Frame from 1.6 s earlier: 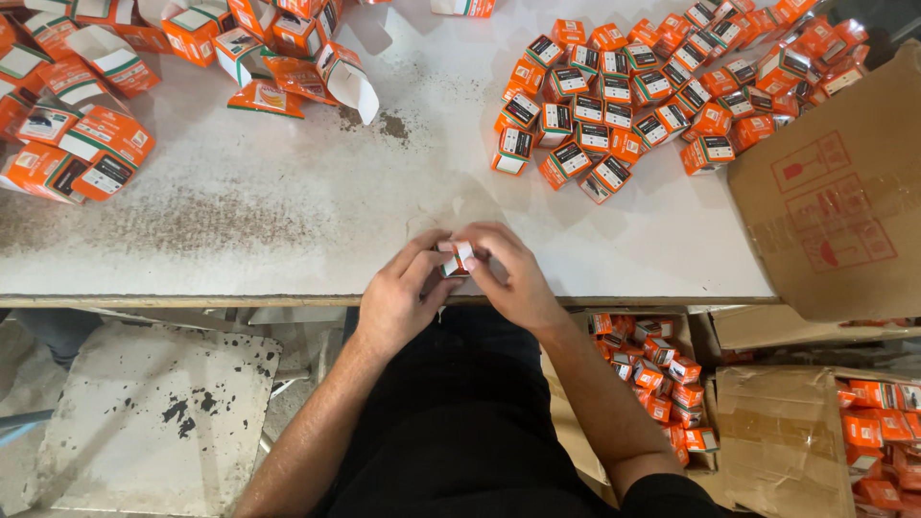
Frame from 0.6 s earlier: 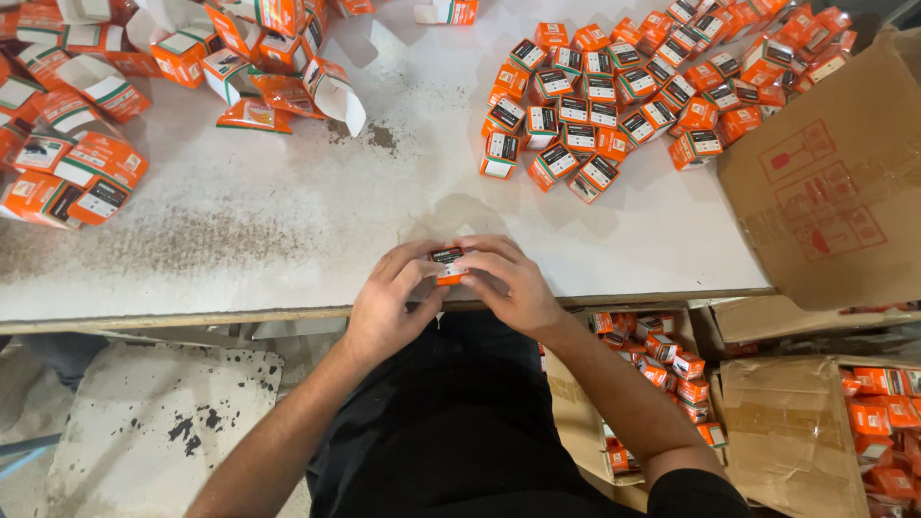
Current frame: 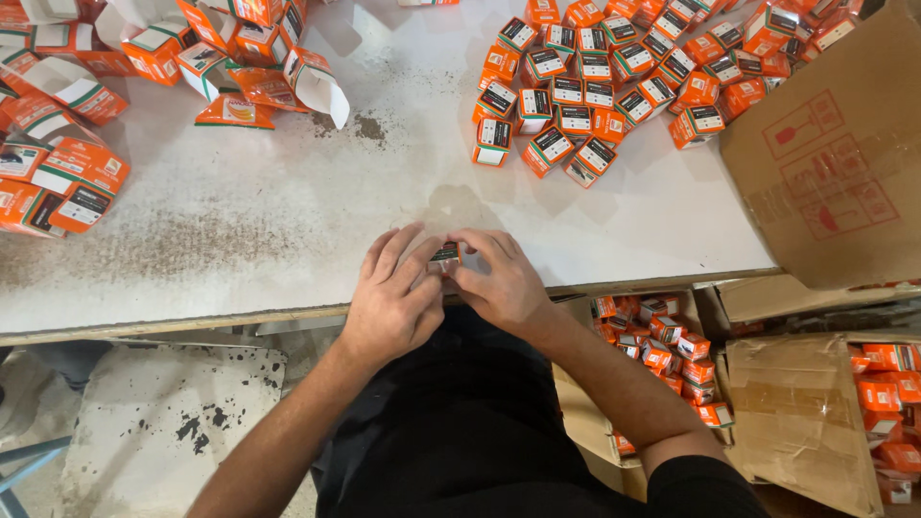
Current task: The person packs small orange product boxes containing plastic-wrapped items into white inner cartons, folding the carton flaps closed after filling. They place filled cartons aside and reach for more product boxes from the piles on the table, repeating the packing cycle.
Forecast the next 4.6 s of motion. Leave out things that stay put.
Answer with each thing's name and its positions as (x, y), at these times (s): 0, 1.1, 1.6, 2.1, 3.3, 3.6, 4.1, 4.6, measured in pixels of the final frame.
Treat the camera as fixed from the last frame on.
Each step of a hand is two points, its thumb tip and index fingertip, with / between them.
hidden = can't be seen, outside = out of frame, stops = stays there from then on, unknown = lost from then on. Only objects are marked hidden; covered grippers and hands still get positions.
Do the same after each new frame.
small orange carton: (445, 256) outside stops
small orange carton: (315, 83) (318, 90) (240, 243) (348, 240) (447, 266) (446, 240) (440, 239) (449, 240)
orange plastic-wrapped packet: (268, 88) hidden (265, 104) (431, 186) (478, 245) (497, 227) (451, 237) (450, 252)
left hand: (433, 293)/(434, 279) (318, 79)/(345, 61) (283, 256)/(241, 223) (384, 262)/(333, 209) (445, 304)/(422, 287) (442, 271)/(432, 229) (443, 269)/(438, 210) (451, 271)/(443, 216)
right hand: (459, 287)/(455, 269) (434, 143)/(433, 131) (261, 125)/(247, 77) (421, 191)/(423, 169) (457, 235)/(462, 236) (470, 239)/(489, 204) (451, 252)/(450, 231) (464, 243)/(454, 235)

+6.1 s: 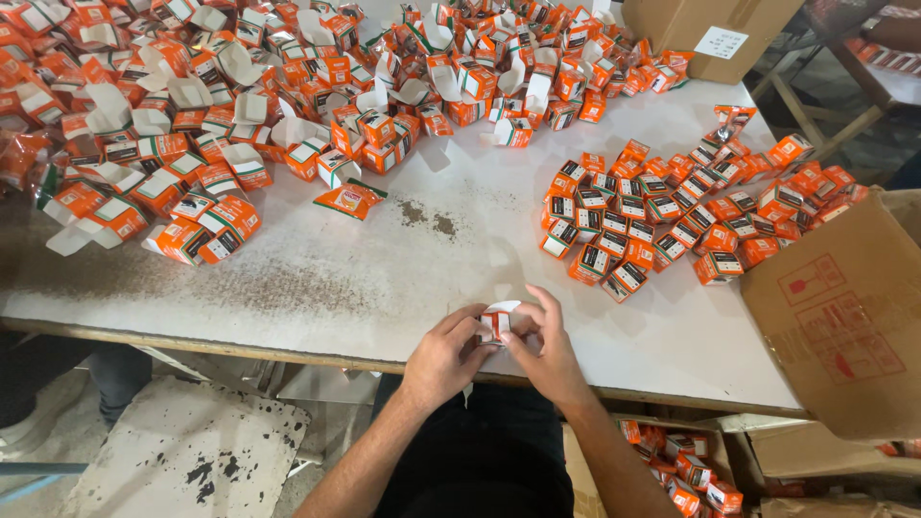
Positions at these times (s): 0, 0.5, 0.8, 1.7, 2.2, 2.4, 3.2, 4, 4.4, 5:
small orange carton: (498, 325) (488, 334) (486, 336) (535, 295) (564, 272) stops
small orange carton: (337, 170) (337, 170) (337, 170) (337, 170) (344, 187) (373, 199) (477, 341) (475, 319) (482, 326) (480, 326)
orange plastic-wrapped packet: (350, 200) (350, 200) (350, 200) (451, 255) (475, 327) (490, 346) (509, 337) (482, 329) (478, 337) (476, 335)
left hand: (490, 349)/(480, 332) (486, 357)/(473, 322) (484, 359)/(472, 327) (435, 268)/(440, 241) (330, 178)/(341, 164) (368, 221)/(364, 180) (480, 360)/(458, 334) (475, 352)/(470, 299) (481, 355)/(477, 316) (474, 356)/(466, 323)
right hand: (506, 334)/(514, 297) (501, 349)/(492, 324) (494, 350)/(484, 330) (480, 131)/(512, 78) (469, 331)/(467, 311) (474, 342)/(482, 329) (492, 325)/(497, 308) (488, 320)/(486, 299) (486, 363)/(486, 328) (483, 348)/(475, 327)

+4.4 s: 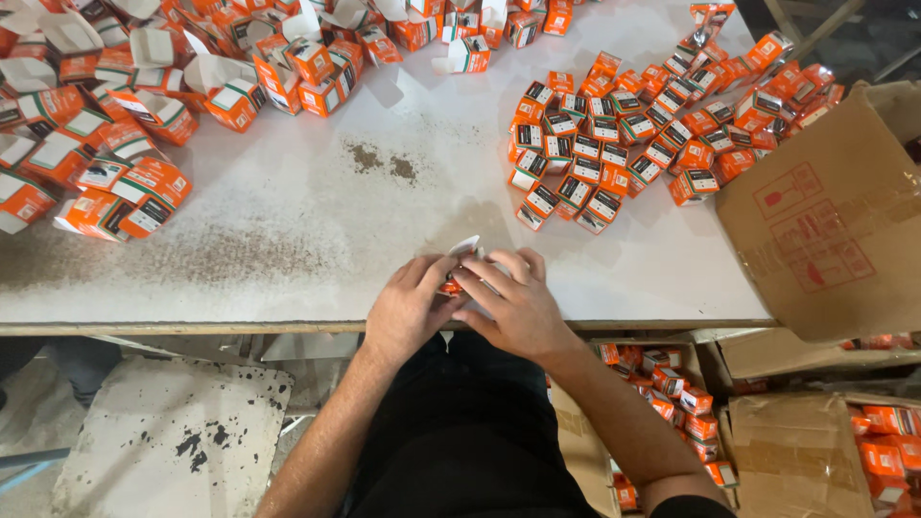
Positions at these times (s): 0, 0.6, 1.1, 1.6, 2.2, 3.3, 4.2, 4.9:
small orange carton: (456, 272) (454, 273) (461, 270) (460, 270) (461, 277) (462, 267) (523, 103) hidden
bunch of closed orange cartons: (614, 144) (614, 144) (614, 144) (614, 144) (614, 144) (614, 144) (637, 135) (667, 128)
left hand: (459, 301)/(451, 262) (451, 302)/(439, 271) (449, 300)/(455, 277) (453, 301)/(446, 276) (453, 306)/(440, 262) (443, 306)/(453, 269) (225, 22)/(205, 21) (232, 37)/(238, 27)
right hand: (465, 308)/(461, 273) (460, 294)/(450, 274) (475, 292)/(474, 255) (464, 281)/(469, 239) (461, 291)/(456, 274) (475, 278)/(471, 261) (504, 161)/(506, 138) (595, 156)/(627, 117)

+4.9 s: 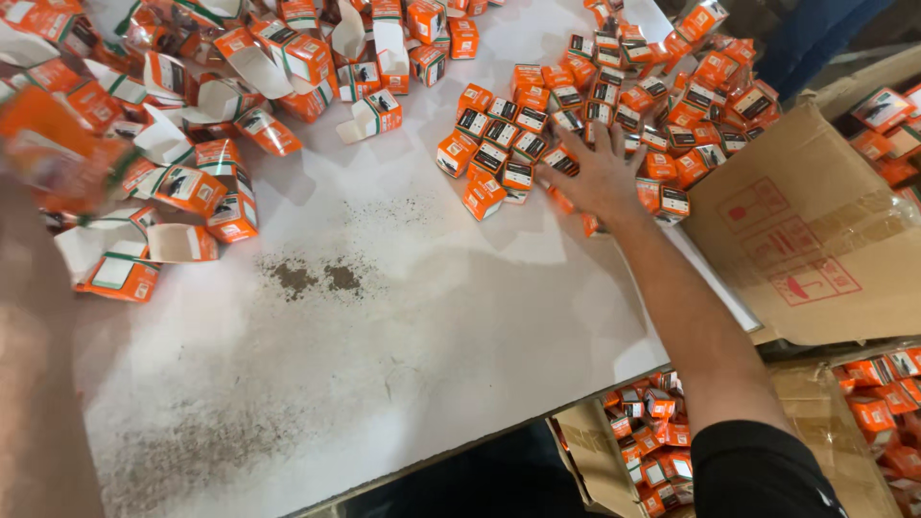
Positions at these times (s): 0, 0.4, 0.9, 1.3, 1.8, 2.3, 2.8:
orange plastic-wrapped packet: (60, 148) (328, 362) (316, 391) (343, 363) (335, 362) (484, 340) (493, 349)
small orange carton: (121, 276) (121, 276) (161, 296) (301, 278) (223, 492) (432, 437) (469, 451)
bunch of closed orange cartons: (604, 129) (592, 133) (577, 122) stops
left hand: (76, 197)/(80, 185) (269, 373)/(275, 357) (289, 395)/(276, 379) (336, 352)/(285, 325) (280, 397)/(237, 408) (438, 386)/(406, 364) (440, 417)/(437, 393)
right hand: (540, 176)/(562, 126) (455, 168)/(448, 144) (211, 285)/(178, 251) (318, 283)/(323, 239) (339, 381)/(326, 350) (482, 336)/(464, 328) (469, 356)/(476, 341)

